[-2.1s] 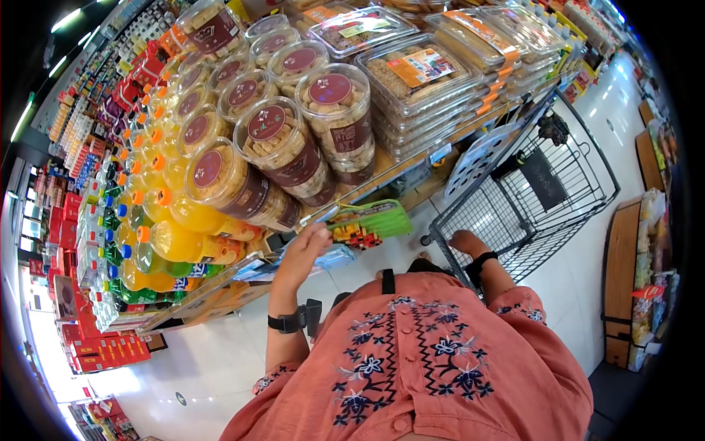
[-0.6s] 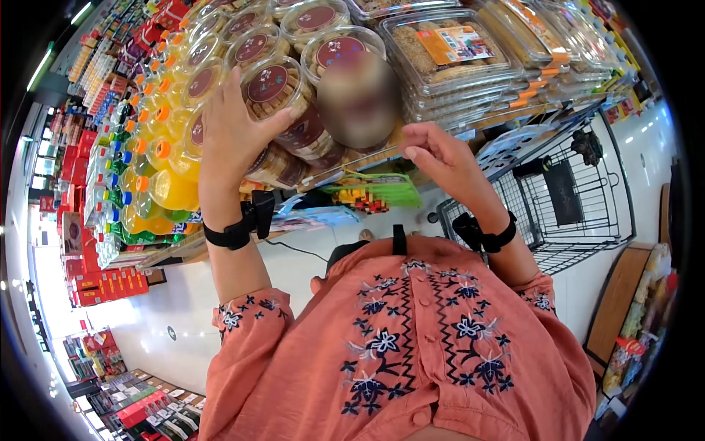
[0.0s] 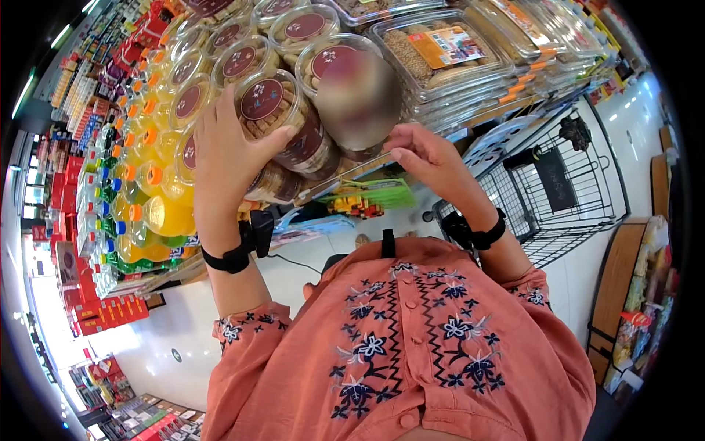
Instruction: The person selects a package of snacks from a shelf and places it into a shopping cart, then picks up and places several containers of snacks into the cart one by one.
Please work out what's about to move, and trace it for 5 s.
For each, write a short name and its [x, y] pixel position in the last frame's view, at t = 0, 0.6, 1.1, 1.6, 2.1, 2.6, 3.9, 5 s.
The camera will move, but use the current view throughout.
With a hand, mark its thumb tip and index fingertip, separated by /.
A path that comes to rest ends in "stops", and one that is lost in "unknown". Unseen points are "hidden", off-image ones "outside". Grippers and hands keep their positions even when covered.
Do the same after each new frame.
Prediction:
clear tub of sesame balls with maroon label: [348, 86] [348, 86] [350, 83] [350, 85] [346, 68] [337, 102] [408, 148] [389, 171]
left hand: [287, 129]/[232, 86] [268, 123]/[223, 87] [376, 93]/[322, 22] [370, 97]/[329, 26] [366, 71]/[304, 11] [348, 92]/[273, 18] [385, 115]/[354, 63] [339, 124]/[346, 89]
right hand: [398, 153]/[393, 134] [398, 141]/[397, 121] [391, 138]/[382, 123] [397, 128]/[385, 118] [406, 118]/[384, 118] [431, 91]/[370, 95] [473, 153]/[421, 147] [448, 189]/[392, 178]

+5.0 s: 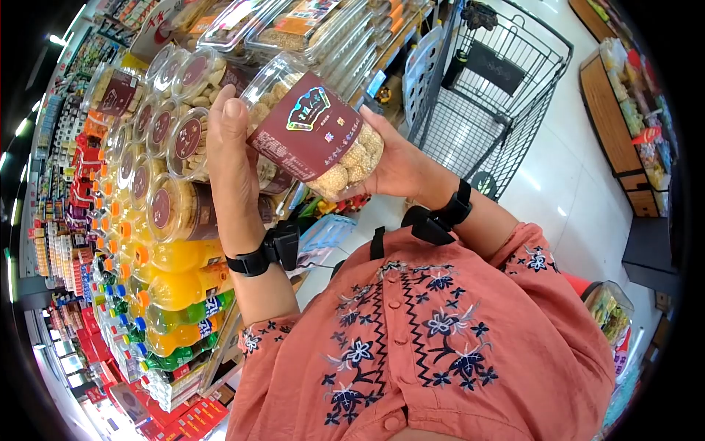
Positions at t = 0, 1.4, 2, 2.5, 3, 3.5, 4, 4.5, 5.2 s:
clear tub of sesame balls with maroon label: [311, 127] [255, 79] [262, 81] [261, 85] [257, 93] [250, 94] stops
left hand: [227, 101]/[237, 89] [270, 60]/[196, 48] [275, 60]/[207, 52] [271, 69]/[211, 47] [261, 82]/[205, 64] [187, 91]/[143, 98] [190, 162]/[148, 162] [289, 163]/[292, 152] [284, 141]/[276, 133]
right hand: [365, 104]/[316, 129] [340, 113]/[333, 127] [323, 107]/[317, 116] [311, 111]/[308, 116] [312, 108]/[306, 115] [311, 105]/[303, 110] [268, 150]/[261, 148] [316, 107]/[310, 113] [298, 90]/[291, 102]

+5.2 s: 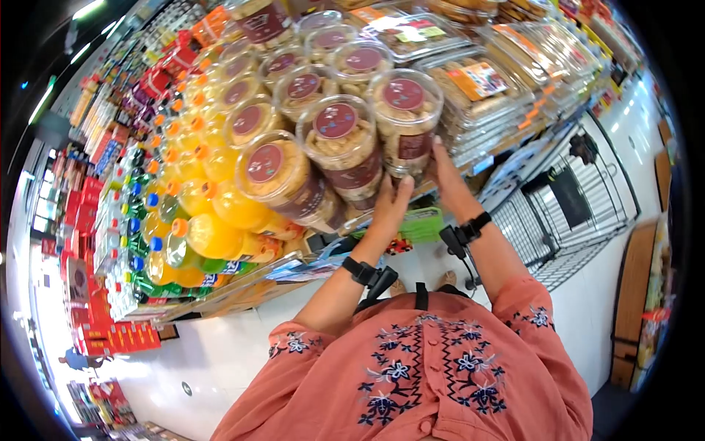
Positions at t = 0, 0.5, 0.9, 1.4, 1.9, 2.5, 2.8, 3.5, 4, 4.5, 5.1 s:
clear tub of sesame balls with maroon label: [405, 116] [411, 113] [413, 120] [412, 126] [421, 128] [435, 151] [476, 176] [577, 200] [570, 204] [560, 196] [564, 193]
clear snack tub with maroon label: [410, 169] [417, 162] [415, 172] [410, 175] [414, 176] hidden hidden hidden [548, 218] [540, 208] [541, 204]
left hand: [409, 178]/[397, 161] [401, 164]/[395, 161] [385, 152]/[396, 152] [384, 151]/[404, 157] [392, 154]/[401, 159] [404, 176]/[410, 174] [452, 191]/[451, 197] [563, 188]/[555, 198] [558, 191]/[549, 203] [551, 185]/[543, 196] [557, 180]/[543, 191]
right hand: [437, 138]/[420, 141] [440, 134]/[423, 139] [444, 131]/[427, 140] [445, 134]/[423, 139] [453, 135]/[431, 137] [481, 151]/[446, 148] [509, 200]/[495, 172] [582, 218]/[571, 210] [572, 216]/[563, 211] [562, 210]/[555, 205] [567, 211]/[556, 213]

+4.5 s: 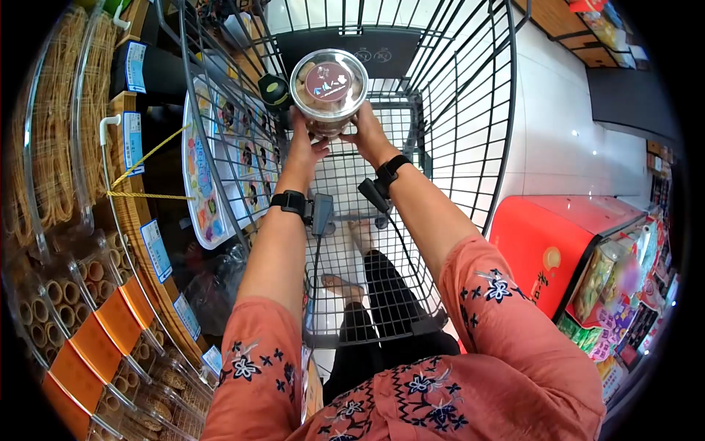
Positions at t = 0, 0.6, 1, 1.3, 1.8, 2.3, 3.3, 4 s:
left hand: [292, 109]/[310, 113] [283, 115]/[297, 128] [341, 349]/[346, 299] outside outside outside outside outside/[314, 427]
right hand: [359, 96]/[341, 100] [368, 93]/[357, 101] [366, 157]/[332, 169] outside outside outside outside outside

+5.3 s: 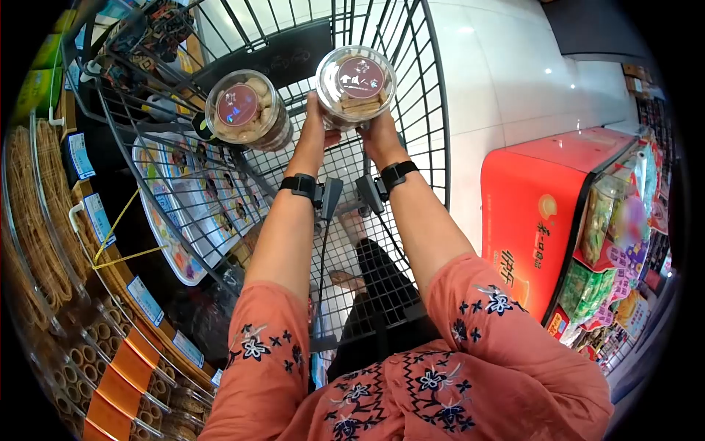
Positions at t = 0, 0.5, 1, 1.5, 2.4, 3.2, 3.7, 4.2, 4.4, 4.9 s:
two stacked clear tubs of stick biscuits: [356, 90] [350, 79] [334, 80] stops
left hand: [312, 94]/[328, 98] [305, 89]/[322, 93] [236, 158]/[237, 160] [215, 130]/[202, 105] [222, 147]/[187, 144] outside outside outside outside outside
right hand: [381, 92]/[361, 90] [374, 90]/[358, 89] [345, 127]/[333, 133] [292, 116]/[288, 122] [294, 141]/[292, 147] outside outside outside outside outside

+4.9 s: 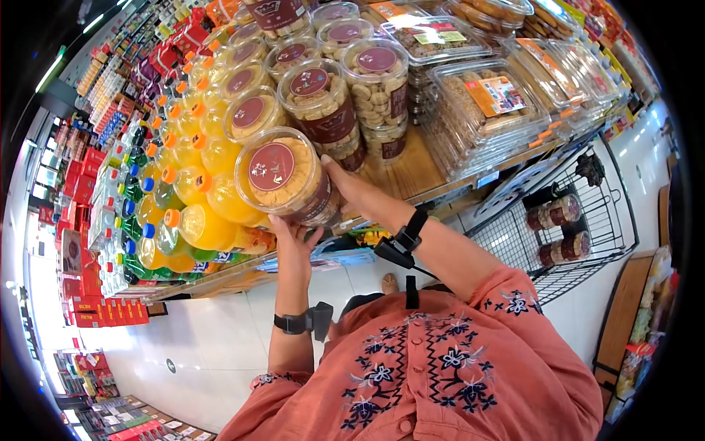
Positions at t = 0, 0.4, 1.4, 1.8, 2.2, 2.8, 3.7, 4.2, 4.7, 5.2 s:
two stacked clear tubs of round golden cookies: [289, 180] [335, 182] [557, 225] [522, 212] [386, 184] [277, 176] [285, 178] stops
left hand: [270, 211]/[291, 200] [311, 231]/[312, 208] [531, 228]/[524, 231] [499, 220]/[496, 232] [353, 224]/[368, 208] [258, 207]/[287, 197] [274, 210]/[294, 204] [349, 208]/[352, 202] [387, 139]/[365, 135] [370, 132]/[370, 133]
right hand: [327, 155]/[316, 169] [385, 169]/[356, 173] [583, 259]/[554, 242] [540, 244]/[526, 230] [447, 187]/[412, 185] [309, 161]/[305, 173] [326, 164]/[317, 167] [398, 142]/[390, 147] [418, 110]/[404, 108] [423, 115]/[413, 115]

